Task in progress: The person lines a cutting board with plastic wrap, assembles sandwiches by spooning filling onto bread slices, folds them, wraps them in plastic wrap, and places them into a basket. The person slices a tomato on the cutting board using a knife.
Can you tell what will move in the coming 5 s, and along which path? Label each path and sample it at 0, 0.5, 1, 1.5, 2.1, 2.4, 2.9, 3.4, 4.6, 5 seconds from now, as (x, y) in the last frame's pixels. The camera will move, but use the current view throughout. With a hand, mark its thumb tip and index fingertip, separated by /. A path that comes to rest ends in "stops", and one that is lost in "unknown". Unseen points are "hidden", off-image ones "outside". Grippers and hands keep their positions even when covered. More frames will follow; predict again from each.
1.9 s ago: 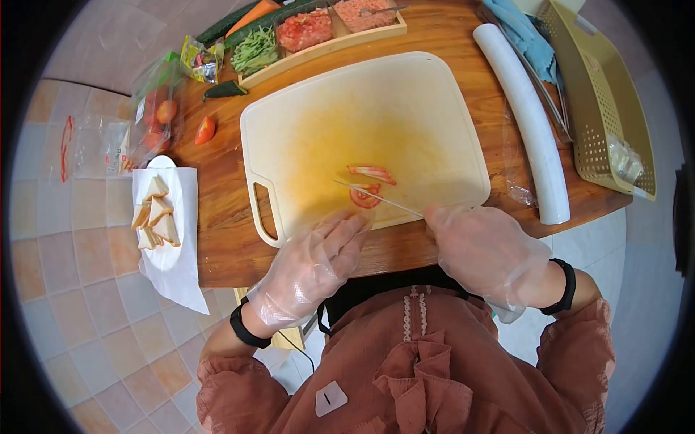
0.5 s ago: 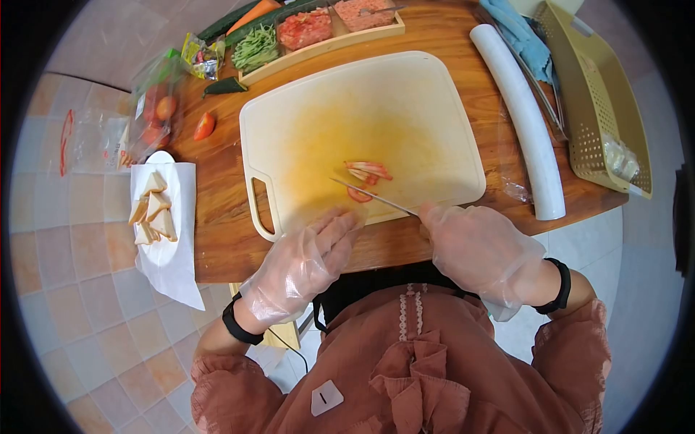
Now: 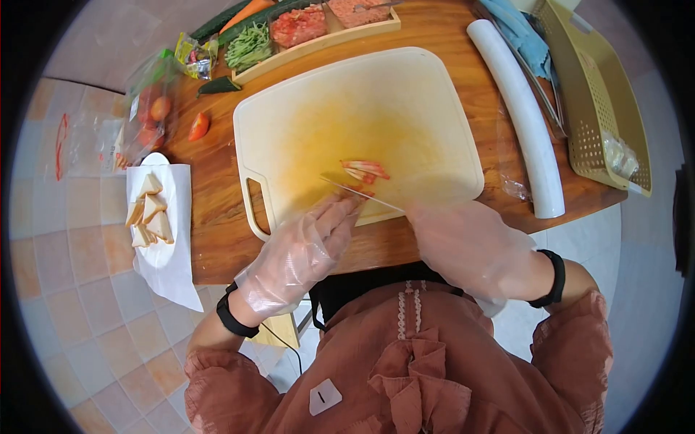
kitchen knife with cream handle: (384, 203) (393, 203) (387, 205) (380, 208) (375, 206) (374, 204) (375, 205) (370, 202) (375, 205) (376, 204)
left hand: (335, 239)/(349, 212) (330, 244)/(351, 216) (326, 248)/(347, 222) (324, 249)/(342, 225) (328, 237)/(343, 212) (323, 241)/(341, 219) (311, 191)/(323, 170) (319, 177)/(319, 170) (324, 225)/(344, 200) (323, 220)/(345, 195)
right hand: (444, 246)/(430, 225) (439, 242)/(435, 227) (433, 250)/(431, 232) (420, 257)/(422, 241) (419, 255)/(418, 240) (413, 248)/(416, 236) (411, 251)/(411, 236) (407, 246)/(405, 227) (411, 245)/(412, 233) (410, 246)/(412, 232)

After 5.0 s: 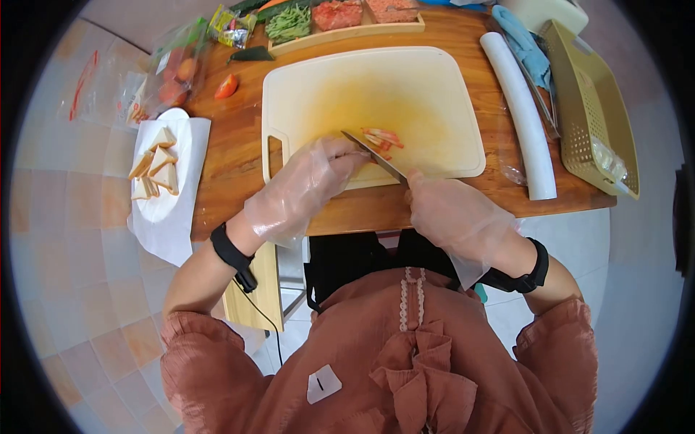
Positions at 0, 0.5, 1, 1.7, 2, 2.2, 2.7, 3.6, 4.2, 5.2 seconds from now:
kitchen knife with cream handle: (391, 169) (402, 177) (437, 151) (459, 155) (464, 163) (463, 165) (462, 164) (408, 166) (429, 167) (412, 163)
cut tomato strips: (379, 142) (380, 140) (382, 145) (386, 147) (377, 137) (377, 138) (368, 138) stops
left hand: (341, 175)/(366, 155) (342, 175)/(364, 156) (357, 142)/(384, 117) (380, 157)/(388, 143) (370, 146)/(375, 132) (368, 151)/(373, 131) (350, 158)/(356, 122) (362, 149)/(366, 124) (355, 152)/(362, 129) (364, 149)/(364, 132)
right hand: (419, 210)/(421, 199) (428, 210)/(433, 201) (447, 184)/(457, 182) (461, 194)/(459, 178) (475, 183)/(461, 176) (479, 180)/(464, 177) (481, 193)/(460, 183) (426, 212)/(427, 175) (468, 176)/(438, 201) (435, 210)/(435, 169)

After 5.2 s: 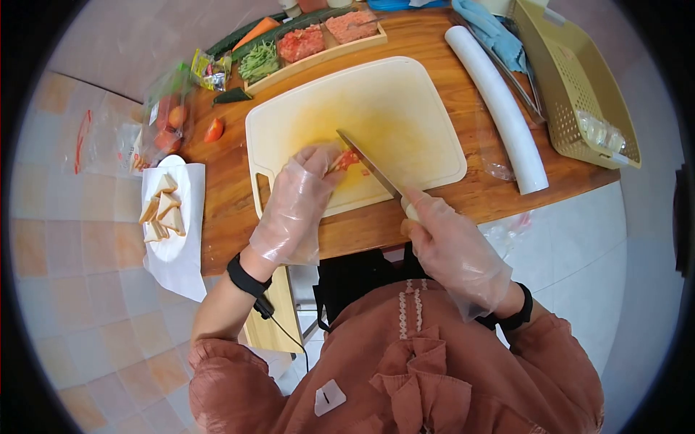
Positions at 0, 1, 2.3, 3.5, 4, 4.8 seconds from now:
kitchen knife with cream handle: (384, 181) (371, 172) (372, 174) (369, 166) (361, 168) (360, 168)
right hand: (414, 224)/(409, 183) (412, 231)/(397, 175) (412, 230)/(399, 173) (396, 218)/(389, 163) (400, 223)/(388, 166) (406, 229)/(387, 170)

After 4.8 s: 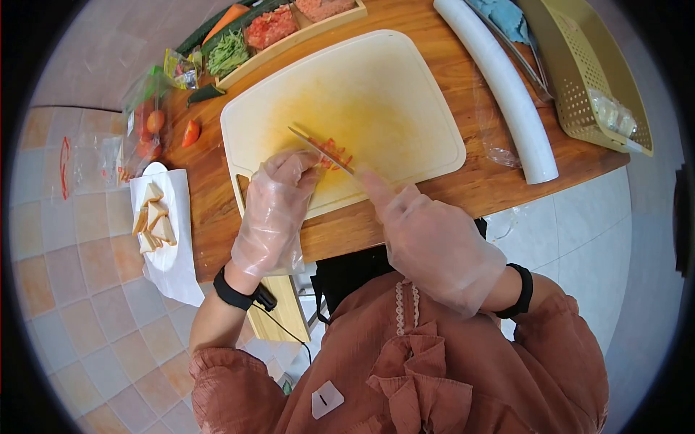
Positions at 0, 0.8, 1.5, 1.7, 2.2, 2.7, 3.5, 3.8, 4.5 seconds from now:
right hand: (398, 230)/(373, 166) (392, 220)/(366, 163) (382, 196)/(367, 149) (385, 204)/(371, 156) (386, 216)/(367, 163) (384, 220)/(356, 161) (382, 222)/(367, 164) (383, 228)/(364, 166) (393, 232)/(365, 170)

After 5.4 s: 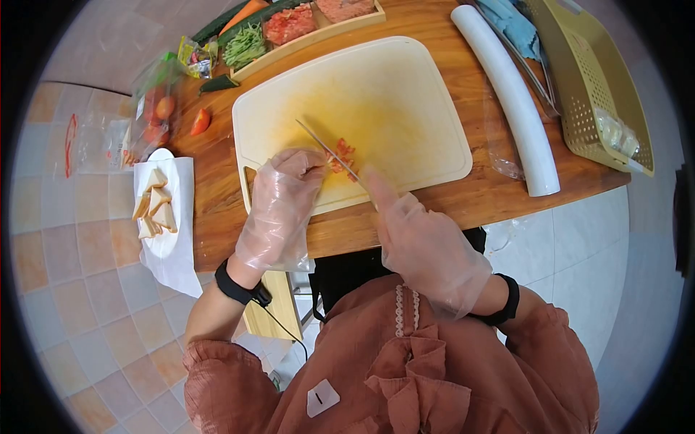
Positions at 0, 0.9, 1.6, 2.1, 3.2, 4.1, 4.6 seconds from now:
right hand: (389, 230)/(378, 171) (384, 230)/(365, 166) (384, 233)/(375, 174) (384, 236)/(370, 171) (390, 232)/(371, 170) (393, 233)/(375, 178) (381, 223)/(363, 166)

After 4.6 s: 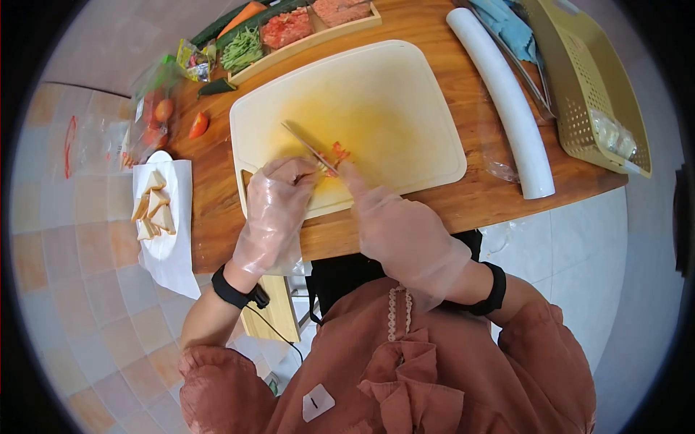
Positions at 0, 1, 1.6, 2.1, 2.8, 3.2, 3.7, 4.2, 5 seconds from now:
kitchen knife with cream handle: (328, 164) (326, 172) (338, 179) (333, 183) (342, 181) (332, 186) (324, 182) (330, 175) (322, 171)
left hand: (310, 175)/(310, 170) (311, 178)/(309, 172) (307, 177)/(304, 171) (307, 176)/(306, 173) (306, 178)/(303, 175) (304, 182)/(298, 181) (294, 188)/(293, 186) (280, 227)/(280, 216) (285, 220)/(279, 198)
right hand: (375, 226)/(357, 170) (373, 233)/(351, 175) (373, 231)/(366, 181) (379, 238)/(359, 182) (377, 231)/(370, 183) (374, 241)/(364, 186) (374, 238)/(350, 181) (368, 224)/(356, 175) (370, 238)/(347, 175)

